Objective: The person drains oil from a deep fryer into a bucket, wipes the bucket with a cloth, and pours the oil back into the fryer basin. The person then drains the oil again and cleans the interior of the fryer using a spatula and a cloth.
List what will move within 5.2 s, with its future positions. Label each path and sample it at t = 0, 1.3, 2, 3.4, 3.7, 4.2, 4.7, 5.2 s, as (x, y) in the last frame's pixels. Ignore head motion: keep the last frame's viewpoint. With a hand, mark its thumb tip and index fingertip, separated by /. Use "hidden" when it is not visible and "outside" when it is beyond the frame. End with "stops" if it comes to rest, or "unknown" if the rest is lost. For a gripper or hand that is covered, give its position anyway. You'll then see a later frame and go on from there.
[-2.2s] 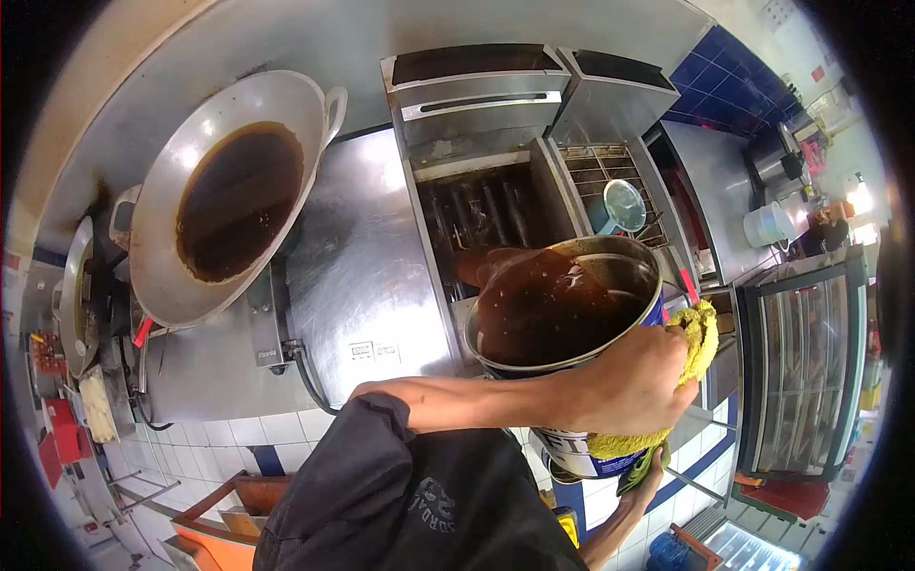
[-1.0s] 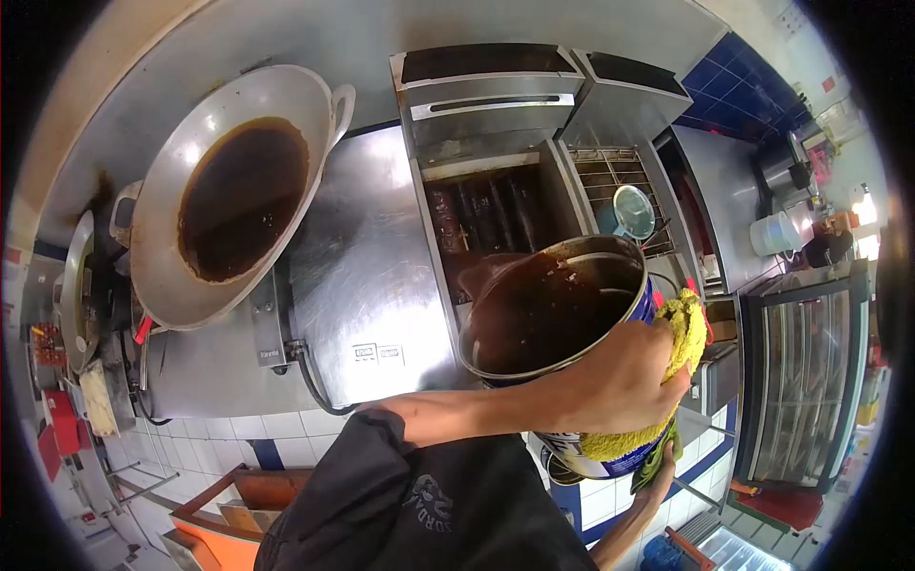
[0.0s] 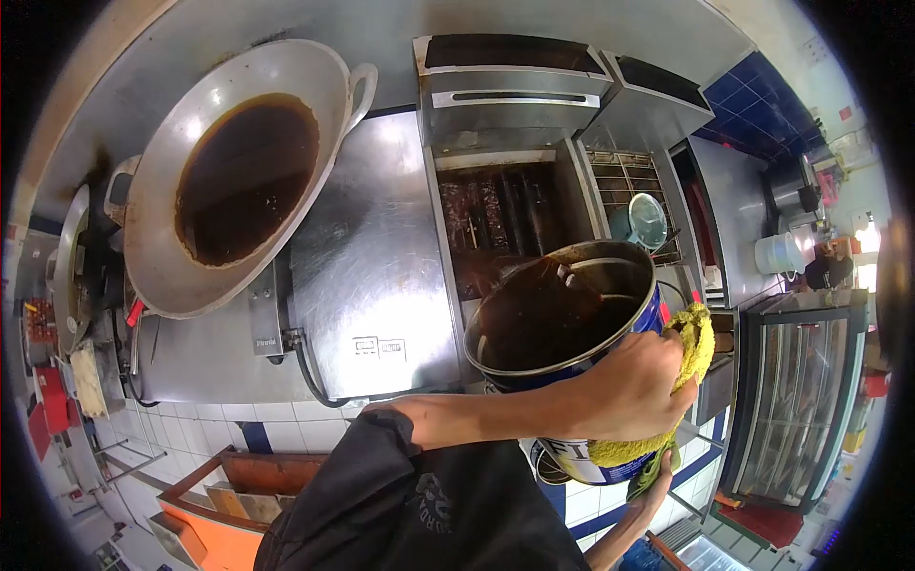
blue and white metal bucket: (572, 351) (570, 344) (563, 342) (631, 505) (569, 505) (511, 449) (503, 418) (519, 402)
yellow cloth: (686, 368) (678, 349) (665, 340) (648, 561) (582, 532) (516, 474) (514, 443) (526, 423)
green cloth: (650, 471) (651, 469) (656, 458) (543, 526) (527, 509) (527, 517) (516, 454) (523, 444)
left hand: (693, 380)/(671, 370) (682, 366)/(662, 355) (671, 351)/(652, 342) (660, 563)/(650, 556) (597, 529)/(586, 527) (527, 472)/(517, 469) (526, 440)/(516, 438) (538, 419)/(526, 420)
right hand: (670, 450)/(664, 440) (671, 446)/(664, 435) (673, 440)/(666, 430) (572, 516)/(572, 505) (539, 511)/(537, 506) (534, 518)/(531, 514) (519, 453)/(516, 460) (527, 441)/(524, 449)

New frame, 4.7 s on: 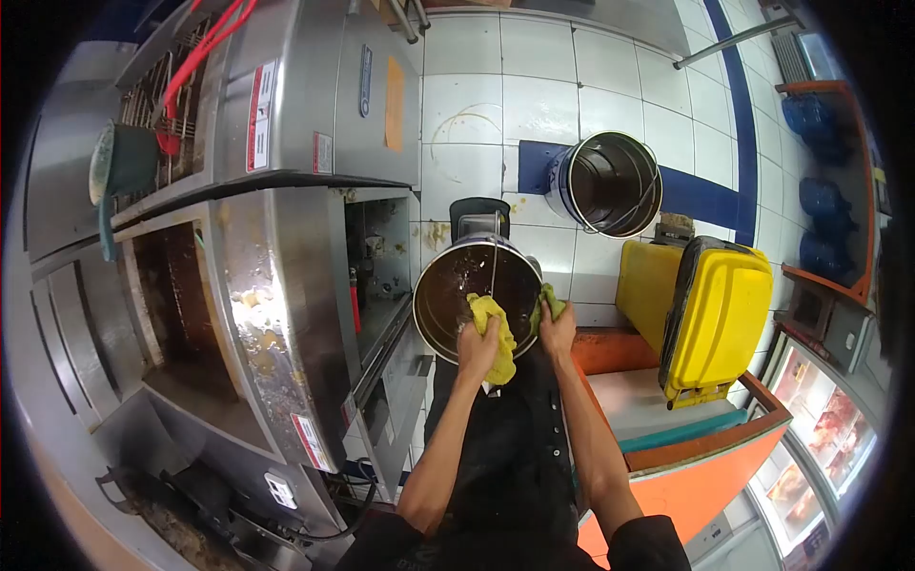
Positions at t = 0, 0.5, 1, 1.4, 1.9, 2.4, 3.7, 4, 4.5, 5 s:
blue and white metal bucket: (479, 300) (463, 272) (444, 258) (437, 254) (437, 256) (425, 258) stops
yellow cloth: (493, 337) (472, 296) (457, 273) (433, 271) (428, 279) (415, 272) (449, 330) (476, 318) (515, 326) (523, 309)
green cloth: (546, 304) (536, 282) (499, 260) (475, 253) (468, 255) (457, 255) (467, 321) (497, 312) (537, 318) (545, 301)
left hand: (495, 316)/(493, 322) (469, 275)/(473, 285) (451, 251)/(456, 265) (428, 249)/(432, 257) (419, 259)/(421, 268) (411, 252)/(410, 259) (432, 330)/(447, 331) (395, 315)/(382, 312) (358, 298)/(350, 310) (359, 296)/(353, 310)
right hand: (544, 302)/(560, 304) (531, 275)/(550, 279) (489, 264)/(508, 257) (471, 266)/(488, 250) (465, 271)/(477, 250) (453, 268)/(467, 249) (440, 328)/(451, 315) (475, 316)/(483, 303) (517, 322)/(522, 308) (522, 303)/(530, 292)

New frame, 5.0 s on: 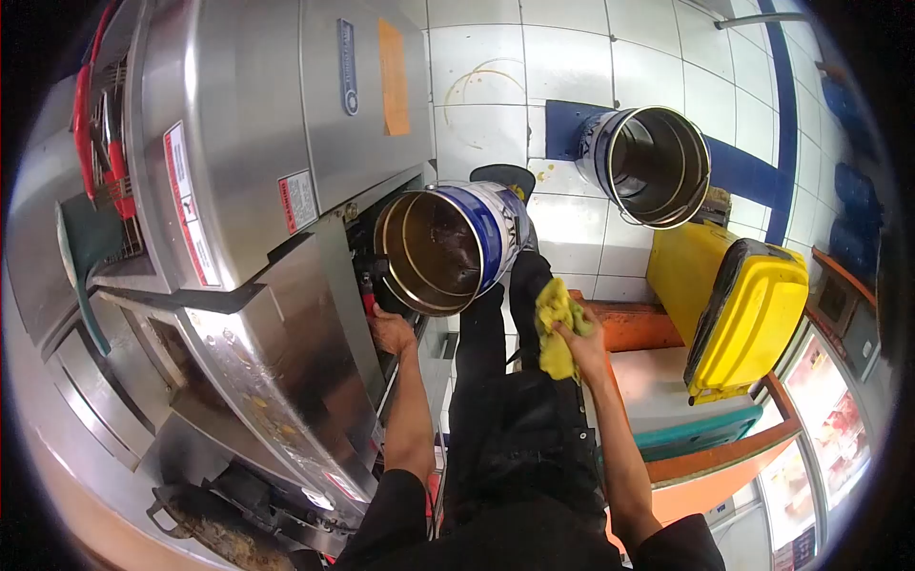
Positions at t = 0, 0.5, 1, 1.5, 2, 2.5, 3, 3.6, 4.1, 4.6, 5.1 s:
blue and white metal bucket: (446, 246) (447, 247) (440, 242) (443, 246) (452, 237) (462, 237) hidden hidden (470, 238) (465, 242) hidden
yellow cloth: (555, 327) (475, 265) (475, 265) (473, 266) (474, 264) (480, 264) (491, 277) (510, 282) (482, 262) (477, 264) (495, 287)
green cloth: (579, 320) (485, 255) (486, 253) (485, 256) (488, 252) (491, 251) hidden hidden (494, 247) hidden hidden
red drain valve handle: (369, 303) (383, 297) (403, 284) (401, 282) (385, 308) (385, 308) (385, 308) (385, 308) (385, 308) hidden hidden
left hand: (375, 303)/(371, 315) (385, 294)/(396, 309) (388, 278)/(412, 289) (400, 271)/(405, 272) (423, 317)/(440, 320) (450, 445)/(451, 446) (457, 433)/(458, 432) (456, 439)/(457, 431) (448, 437)/(453, 442) (449, 432)/(450, 436) (453, 434)/(455, 435)
right hand: (554, 322)/(563, 306) (475, 265)/(491, 248) (475, 262)/(490, 245) (474, 267)/(487, 246) (471, 267)/(490, 243) (474, 265)/(497, 236) (480, 259)/(492, 237) (482, 254)/(487, 235) (481, 261)/(501, 240) (471, 265)/(489, 241) (477, 260)/(487, 248)

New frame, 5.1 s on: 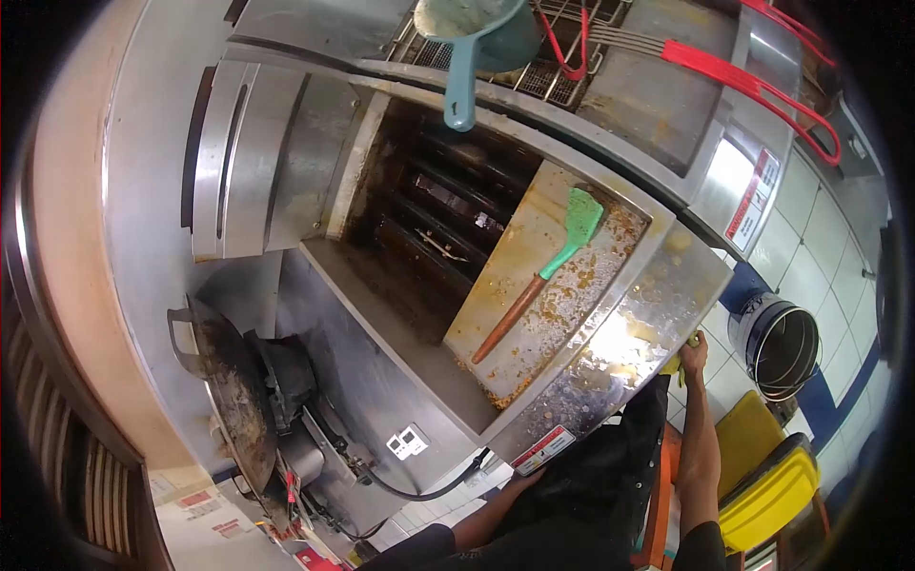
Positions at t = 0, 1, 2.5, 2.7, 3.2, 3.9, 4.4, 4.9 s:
yellow cloth: (675, 364) hidden hidden hidden hidden (676, 346) stops

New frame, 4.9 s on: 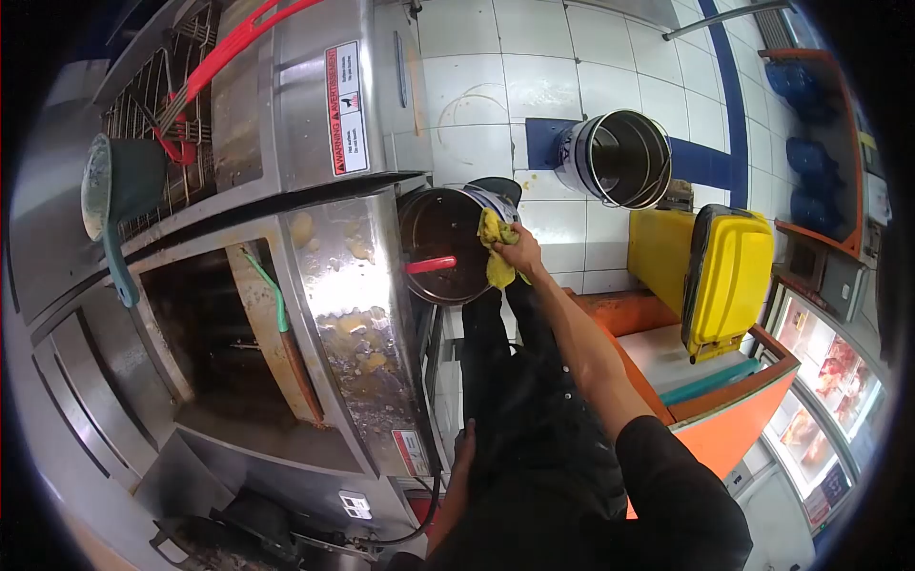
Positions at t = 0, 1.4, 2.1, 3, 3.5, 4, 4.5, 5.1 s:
yellow cloth: (496, 247) (496, 251) (496, 251) (496, 250) (497, 250) (497, 249) (504, 252) (509, 263)

